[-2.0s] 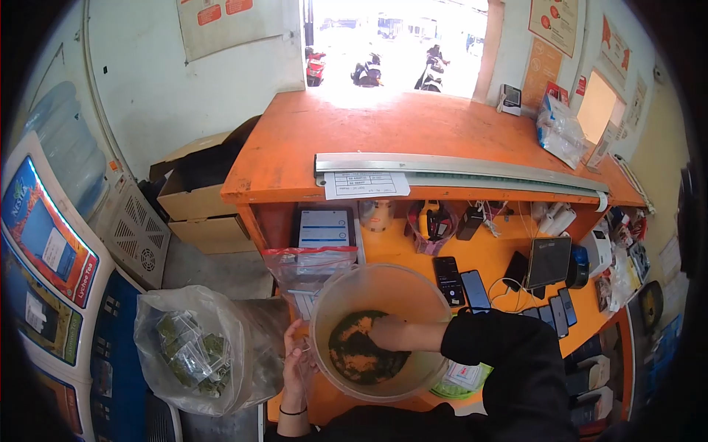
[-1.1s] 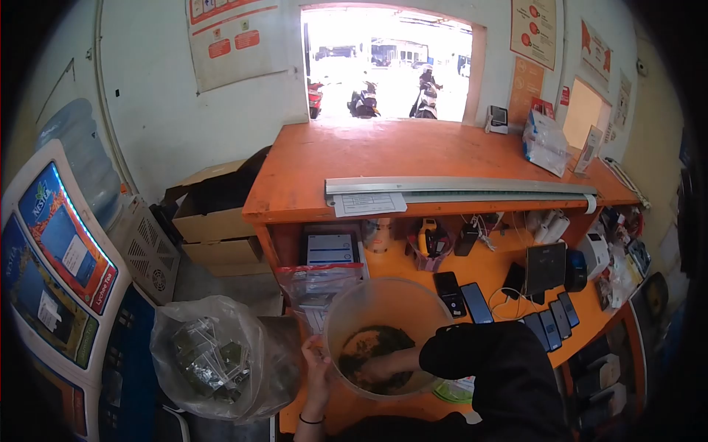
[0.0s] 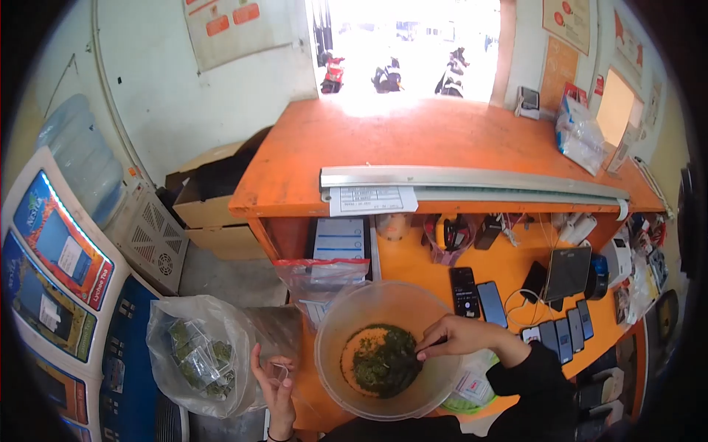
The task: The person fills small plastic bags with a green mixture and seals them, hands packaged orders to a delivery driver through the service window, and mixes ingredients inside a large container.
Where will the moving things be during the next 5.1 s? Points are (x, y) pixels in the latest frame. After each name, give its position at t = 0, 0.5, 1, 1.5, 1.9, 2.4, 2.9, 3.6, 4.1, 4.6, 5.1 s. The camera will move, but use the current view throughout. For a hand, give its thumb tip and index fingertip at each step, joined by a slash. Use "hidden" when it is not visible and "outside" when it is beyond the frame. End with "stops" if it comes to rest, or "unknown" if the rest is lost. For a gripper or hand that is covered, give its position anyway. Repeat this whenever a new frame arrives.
dark spoon: (405, 358) (402, 325) (396, 324) (388, 325) (401, 310) hidden hidden hidden (395, 347) stops
small clear zip bag: (278, 372) (329, 366) (328, 366) (355, 370) (356, 367) (345, 374) (349, 365) (365, 388) (183, 368) hidden hidden
left hand: (290, 379)/(257, 343) (354, 370)/(305, 325) (358, 371)/(308, 326) (386, 374)/(333, 322) (382, 370)/(331, 319) (373, 370)/(310, 334) (357, 381)/(354, 356) (359, 391)/(365, 381) (166, 369)/(158, 357) (263, 404)/(246, 382) (353, 391)/(347, 373)
right hand: (423, 358)/(418, 354) (438, 344)/(433, 337) (431, 346)/(427, 339) (429, 353)/(428, 346) (438, 345)/(434, 337) (370, 379)/(367, 363) (371, 354)/(366, 344) (371, 388)/(370, 381) outside outside (461, 356)/(468, 357)

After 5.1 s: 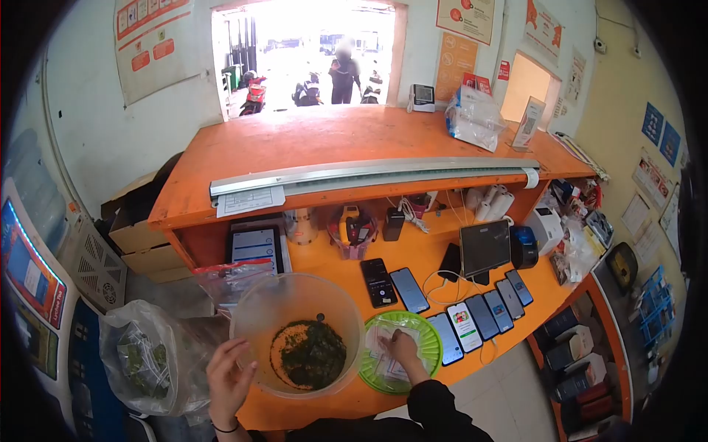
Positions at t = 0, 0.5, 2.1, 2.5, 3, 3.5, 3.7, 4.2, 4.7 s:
small clear zip bag: hidden (390, 340) (392, 352) (406, 341) (451, 313) hidden hidden hidden (481, 291)
left hand: (255, 364)/(246, 347) (284, 359)/(277, 341) (384, 384)/(387, 375) (393, 337)/(385, 329) (452, 314)/(449, 317) (448, 291)/(444, 293) (452, 290)/(447, 292) (463, 290)/(456, 291) (478, 295)/(475, 282)
right hand: (383, 339)/(393, 340) (394, 336)/(395, 341) (397, 338)/(398, 338) (416, 331)/(412, 330) (456, 313)/(456, 308) (448, 298)/(446, 295) (445, 295)/(446, 296) (467, 293)/(470, 291) (489, 288)/(488, 285)

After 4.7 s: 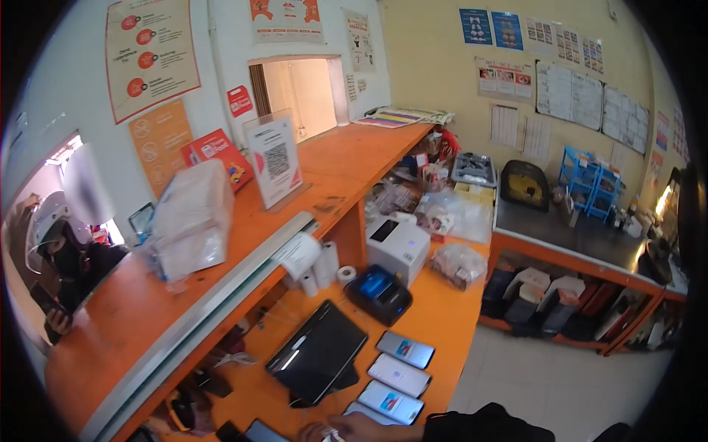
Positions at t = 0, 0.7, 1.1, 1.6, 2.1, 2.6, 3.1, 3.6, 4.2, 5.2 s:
small clear zip bag: (330, 434) hidden hidden hidden hidden outside hidden hidden hidden (367, 406)
bagged red order box with receipt: (436, 217) (436, 217) (428, 219) (435, 229) (453, 179) (326, 192) (94, 300) (99, 314) (70, 322) (70, 322)
left hand: (332, 434)/(318, 424) (399, 274)/(386, 267) (390, 267)/(378, 261) (387, 273)/(374, 269) (400, 278)/(385, 271) (304, 440)/(282, 423) unknown
right hand: (334, 432)/(332, 425) (440, 203)/(436, 205) (428, 227)/(431, 227) (448, 229)/(445, 226) (466, 164)/(463, 163) (345, 111)/(332, 119) (61, 252)/(63, 256) (61, 286)/(68, 272) (438, 234)/(449, 226) (486, 258)/(482, 257)

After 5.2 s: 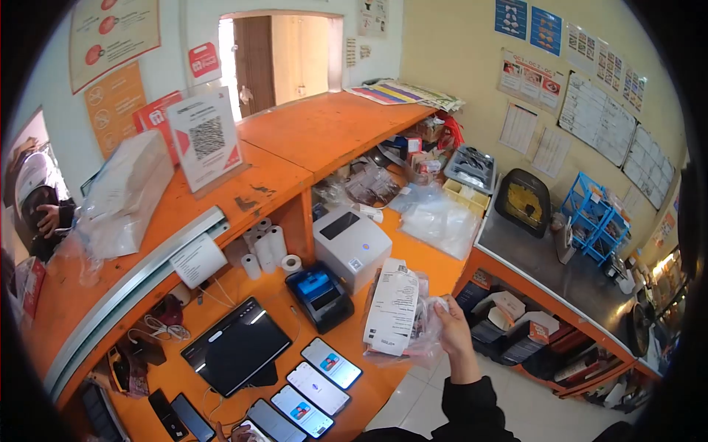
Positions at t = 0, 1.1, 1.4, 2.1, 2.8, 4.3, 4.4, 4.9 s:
bagged dark order box with receipt: (403, 315) (91, 295) (57, 281) hidden hidden hidden hidden hidden

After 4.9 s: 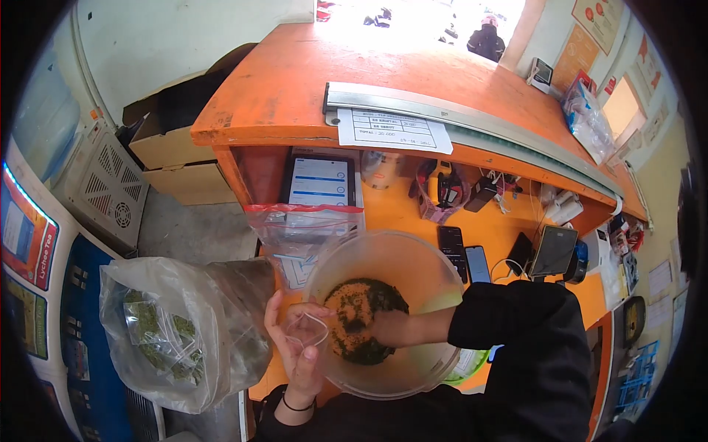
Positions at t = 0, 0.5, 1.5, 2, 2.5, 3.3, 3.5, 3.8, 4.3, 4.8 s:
dark spoon: hidden hidden (389, 298) (393, 284) (403, 307) hidden hidden hidden hidden (394, 327)
small clear zip bag: (308, 330) (306, 324) (317, 352) (358, 338) (356, 349) (379, 340) (397, 357) (397, 369) (421, 394) (157, 336)
left hand: (312, 348)/(275, 288) (317, 336)/(271, 289) (340, 366)/(279, 314) (391, 346)/(337, 292) (391, 352)/(326, 308) (384, 364)/(380, 340) (391, 367)/(390, 348) (385, 360)/(386, 355) (399, 386)/(394, 379) (155, 351)/(127, 329)
right hand: (390, 342)/(382, 333) (406, 350)/(411, 350) (436, 323)/(428, 316) (448, 320)/(440, 308) (437, 326)/(432, 315) (425, 327)/(407, 313) (425, 329)/(412, 323) (417, 347)/(408, 340) (449, 375)/(444, 367) (464, 261)/(466, 246)

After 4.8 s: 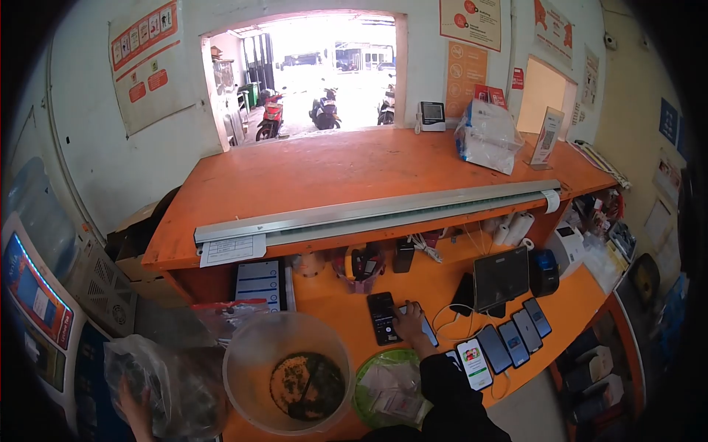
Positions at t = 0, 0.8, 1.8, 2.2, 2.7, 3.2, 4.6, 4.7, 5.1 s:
dark spoon: (306, 383) (306, 383) (306, 383) (306, 383) hidden hidden (313, 371) (311, 363) (301, 349)
small clear zip bag: hidden (400, 377) (343, 422) (354, 413) (292, 422) (225, 387) (215, 382) stops
left hand: (136, 389)/(120, 375) (252, 408)/(238, 396) (352, 427)/(342, 428) (349, 421)/(339, 426) (302, 423)/(278, 411) (236, 400)/(213, 358) (222, 390)/(203, 355) stops
right hand: (394, 320)/(394, 307) (404, 372)/(406, 371) (352, 436)/(345, 423) (360, 416)/(362, 410) (302, 421)/(309, 418) (284, 389)/(283, 386) (323, 380)/(325, 379) (322, 374)/(324, 372) (312, 358)/(316, 356)

